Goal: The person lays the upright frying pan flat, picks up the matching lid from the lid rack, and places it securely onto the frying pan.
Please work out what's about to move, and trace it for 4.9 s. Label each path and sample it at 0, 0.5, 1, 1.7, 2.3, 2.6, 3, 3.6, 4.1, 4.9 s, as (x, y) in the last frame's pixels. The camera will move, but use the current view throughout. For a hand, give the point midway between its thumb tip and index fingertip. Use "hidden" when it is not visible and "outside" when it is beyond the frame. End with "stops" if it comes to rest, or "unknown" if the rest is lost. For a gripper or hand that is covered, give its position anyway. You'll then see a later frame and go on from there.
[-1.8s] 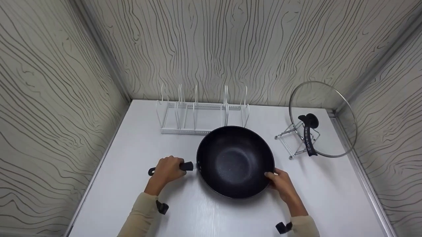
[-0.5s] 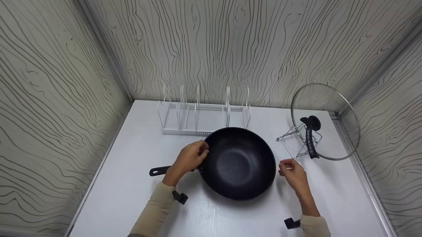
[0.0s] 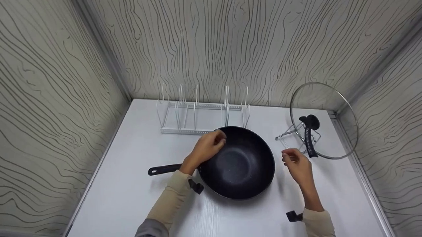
glass lid with black handle: (324, 120) (324, 120) (324, 120) (324, 120) (324, 120) (324, 121) (324, 121) (322, 122) (319, 125) (315, 131)
small chrome wire lid rack: (298, 139) (298, 139) (298, 139) (298, 139) (298, 139) (298, 139) (298, 139) (296, 140) (295, 143) (290, 150)
left hand: (230, 145) (248, 137) (262, 135) (271, 135) (277, 135) (279, 136) (280, 139) (280, 140) (281, 141) (283, 143)
right hand: (288, 158) (295, 150) (300, 145) (306, 143) (314, 142) (313, 142) (312, 141) (312, 143) (309, 148) (304, 154)

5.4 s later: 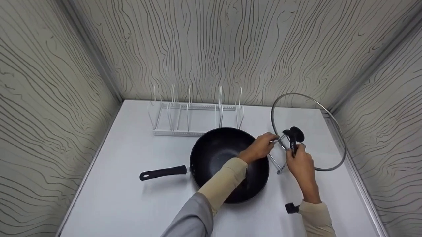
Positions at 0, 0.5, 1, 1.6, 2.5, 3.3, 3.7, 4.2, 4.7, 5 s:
glass lid with black handle: (309, 132) (308, 132) (309, 131) (309, 131) (313, 127) (320, 124) (323, 122) (326, 121) stops
right hand: (297, 154) (295, 154) (297, 153) (298, 154) (303, 150) (309, 148) (311, 146) (315, 145) stops

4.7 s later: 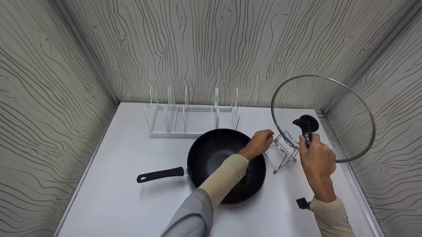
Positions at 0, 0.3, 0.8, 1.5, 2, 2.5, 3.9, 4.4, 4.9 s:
glass lid with black handle: (322, 118) (321, 117) (316, 118) (306, 120) (296, 124) (287, 129) (268, 142) (260, 145) (257, 147)
left hand: (278, 141) (275, 137) (271, 135) (270, 138) (259, 147) (240, 148) (195, 162) (182, 178) (179, 183)
right hand: (311, 143) (310, 142) (307, 142) (303, 144) (298, 145) (292, 146) (279, 152) (273, 152) (269, 153)

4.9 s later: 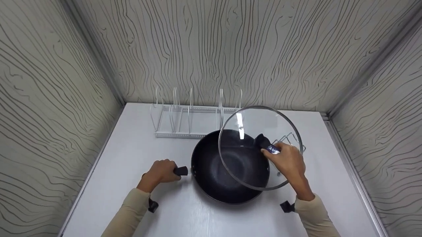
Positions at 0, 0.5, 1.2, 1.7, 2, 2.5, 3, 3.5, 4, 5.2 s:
glass lid with black handle: (260, 148) (256, 150) (250, 151) (246, 153) (244, 155) (240, 158) (237, 161) (234, 163) (233, 164) (231, 166)
right hand: (273, 154) (269, 155) (263, 156) (258, 158) (256, 159) (252, 161) (248, 163) (244, 165) (243, 165) (240, 166)

